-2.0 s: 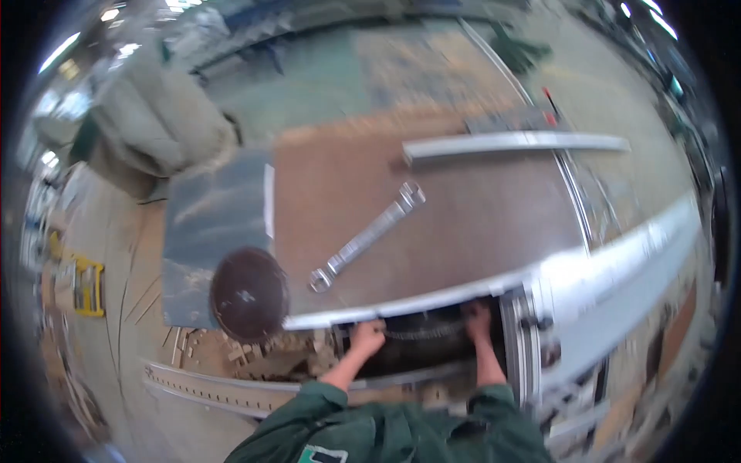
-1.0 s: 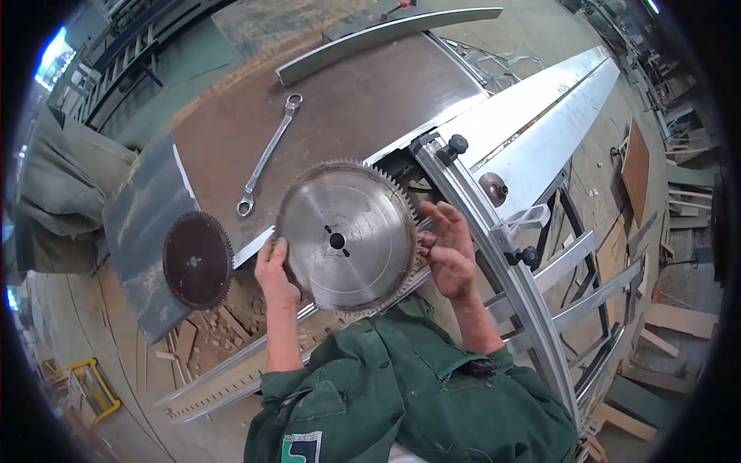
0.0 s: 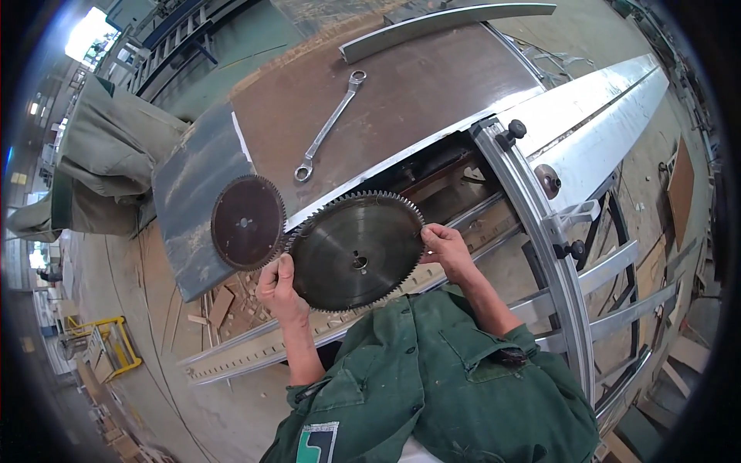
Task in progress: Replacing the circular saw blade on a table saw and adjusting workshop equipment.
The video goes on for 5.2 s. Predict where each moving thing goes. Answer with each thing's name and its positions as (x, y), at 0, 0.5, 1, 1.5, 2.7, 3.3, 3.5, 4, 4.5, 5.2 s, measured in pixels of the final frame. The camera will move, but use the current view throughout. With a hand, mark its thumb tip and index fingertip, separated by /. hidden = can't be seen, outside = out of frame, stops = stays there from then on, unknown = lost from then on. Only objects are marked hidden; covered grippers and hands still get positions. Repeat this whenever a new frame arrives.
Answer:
silver circular saw blade: (357, 252) (379, 243) (397, 242) (418, 230) (541, 284) (463, 275) (455, 269) (435, 249) (415, 240) (410, 248)
left hand: (285, 259)/(289, 263) (308, 262)/(308, 259) (335, 256)/(336, 250) (350, 225)/(347, 226) (501, 194)/(489, 199) (423, 255)/(426, 226) (423, 266)/(421, 239) (415, 267)/(410, 247) (338, 224)/(336, 211) (340, 238)/(336, 226)
right hand: (423, 229)/(419, 236) (444, 228)/(439, 221) (462, 226)/(457, 220) (485, 225)/(477, 225) (567, 302)/(556, 301) (512, 263)/(503, 264) (491, 250)/(482, 253) (463, 220)/(456, 219) (492, 222)/(501, 216) (507, 222)/(508, 223)

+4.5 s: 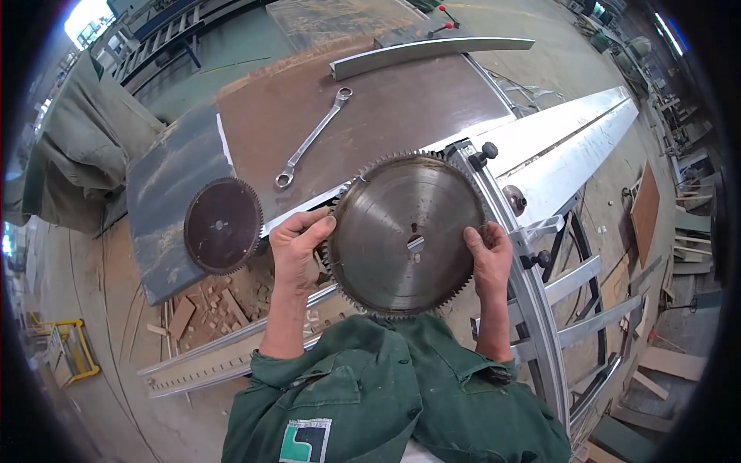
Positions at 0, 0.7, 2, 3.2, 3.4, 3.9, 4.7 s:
silver circular saw blade: (408, 235) (405, 243) (253, 267) (175, 280) (172, 285) (173, 289) (171, 276)
dark brown circular saw blade: (222, 226) (222, 226) (222, 226) (217, 215) (217, 214) (221, 210) (231, 218)
left hand: (329, 222)/(327, 210) (327, 238)/(324, 227) (218, 312)/(235, 298) (169, 317)/(177, 313) (168, 321)/(176, 317) (172, 322)/(180, 319) (205, 252)/(208, 242)
right hand: (469, 230)/(476, 226) (482, 230)/(482, 231) (312, 200)/(304, 219) (245, 222)/(250, 234) (247, 214)/(252, 225) (255, 205)/(260, 213) (262, 222)/(264, 216)

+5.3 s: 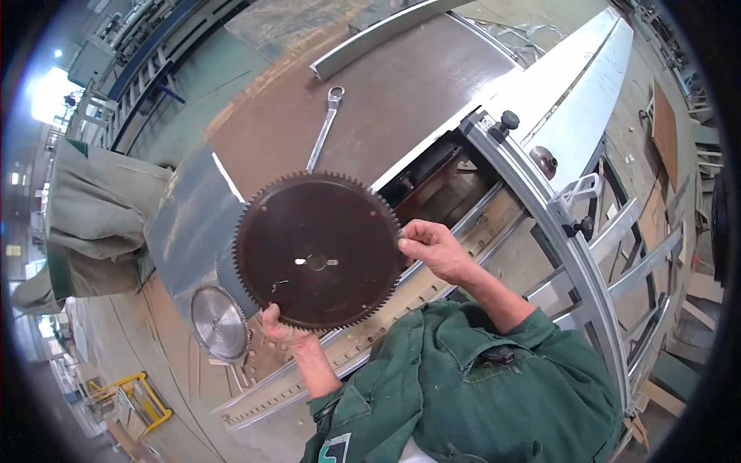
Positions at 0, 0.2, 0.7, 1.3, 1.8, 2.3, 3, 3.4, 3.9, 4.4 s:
dark brown circular saw blade: (318, 252) (337, 249) (369, 236) (396, 231) (433, 241) (426, 216) (423, 203) (412, 198) stops
left hand: (272, 308)/(272, 276) (286, 311)/(282, 274) (328, 290)/(325, 259) (385, 261)/(382, 253) (385, 272)/(385, 268) (388, 241)/(387, 245) (385, 219)/(383, 223) (373, 213)/(376, 217) (366, 216)/(374, 216) (365, 215)/(374, 216)
right hand: (400, 242)/(401, 245) (424, 248)/(428, 246) (436, 244)/(439, 240) (426, 227)/(418, 241) (484, 202)/(478, 203) (458, 175)/(456, 181) (446, 164)/(445, 165) (436, 146)/(433, 153) stops

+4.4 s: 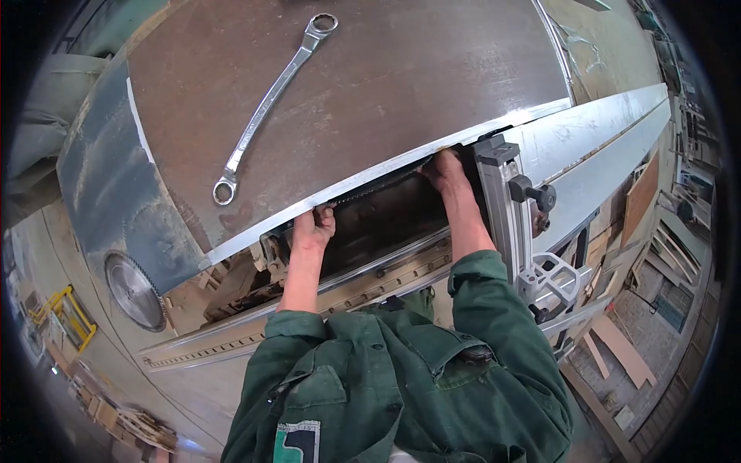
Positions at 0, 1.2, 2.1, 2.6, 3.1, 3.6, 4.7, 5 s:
dark brown circular saw blade: (375, 185) (376, 184) (353, 198) (354, 199) (355, 193) (362, 190) (374, 197) (371, 189)
left hand: (308, 190)/(319, 194) (299, 188)/(314, 191) (300, 194)/(313, 194) (297, 194)/(308, 198) (303, 192)/(311, 195) (303, 193)/(313, 194) (322, 196)/(323, 195) (312, 192)/(316, 194)
right hand: (432, 136)/(422, 138) (425, 134)/(419, 135) (394, 171)/(374, 169) (385, 171)/(371, 169) (381, 173)/(376, 164) (408, 161)/(397, 159) (415, 170)/(406, 163) (406, 167)/(405, 155)

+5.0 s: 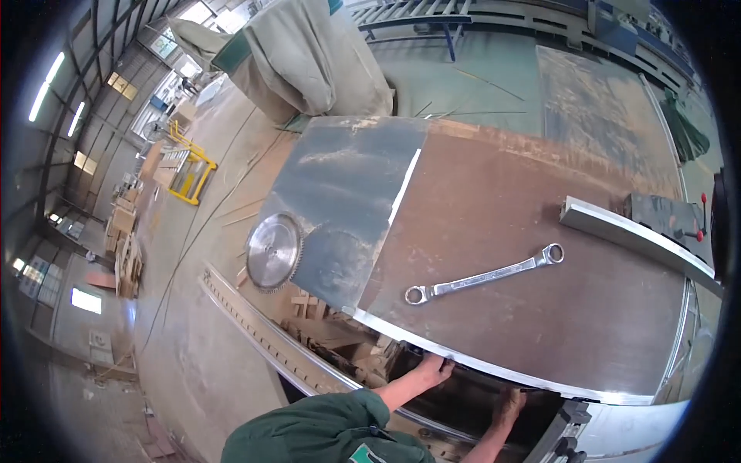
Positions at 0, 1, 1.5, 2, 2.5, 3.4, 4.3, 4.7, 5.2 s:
dark brown circular saw blade: (480, 379) (477, 370) (483, 379) (488, 375) (484, 374) (493, 356) stops
left hand: (447, 345)/(448, 349) (442, 330)/(461, 338) (445, 337)/(458, 344) (446, 333)/(459, 341) (444, 332)/(457, 341) (477, 335)/(491, 304) (479, 340)/(491, 304) (481, 341)/(491, 305) unknown
right hand: (514, 384)/(520, 376) (506, 375)/(508, 369) (509, 380)/(513, 378) (514, 380)/(513, 375) (507, 375)/(511, 369) (489, 362)/(501, 366) (482, 362)/(504, 363) (491, 368)/(502, 356) (496, 363)/(496, 353)

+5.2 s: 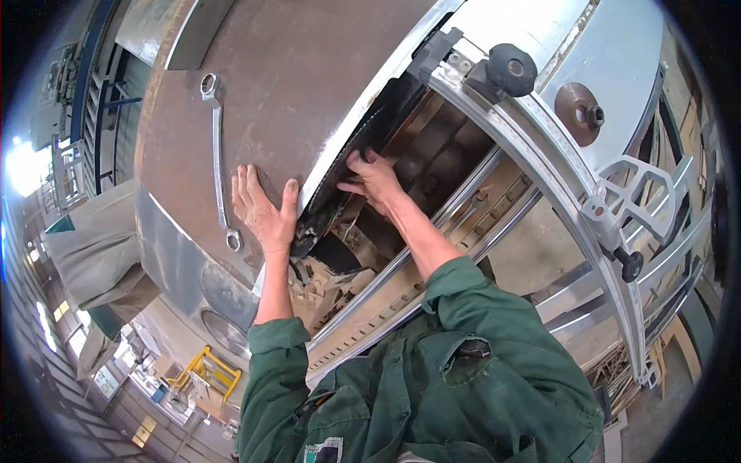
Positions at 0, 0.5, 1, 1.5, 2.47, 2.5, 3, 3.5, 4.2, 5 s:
dark brown circular saw blade: (348, 154) (353, 162) (350, 183) (355, 182) (347, 185) (346, 185) (352, 179) (347, 166) stops
round metal blade flange: (579, 113) (579, 113) (579, 113) (579, 113) (579, 113) (579, 113) (579, 113) (579, 113) (581, 109) (444, 239)
right hand: (345, 160)/(351, 149) (379, 133)/(378, 147) (337, 188)/(361, 154) (341, 184)/(357, 157) (371, 153)/(365, 151) (369, 156)/(365, 150) (391, 130)/(370, 144) (548, 141)/(547, 127) (560, 99)/(593, 90) (486, 169)/(409, 190)

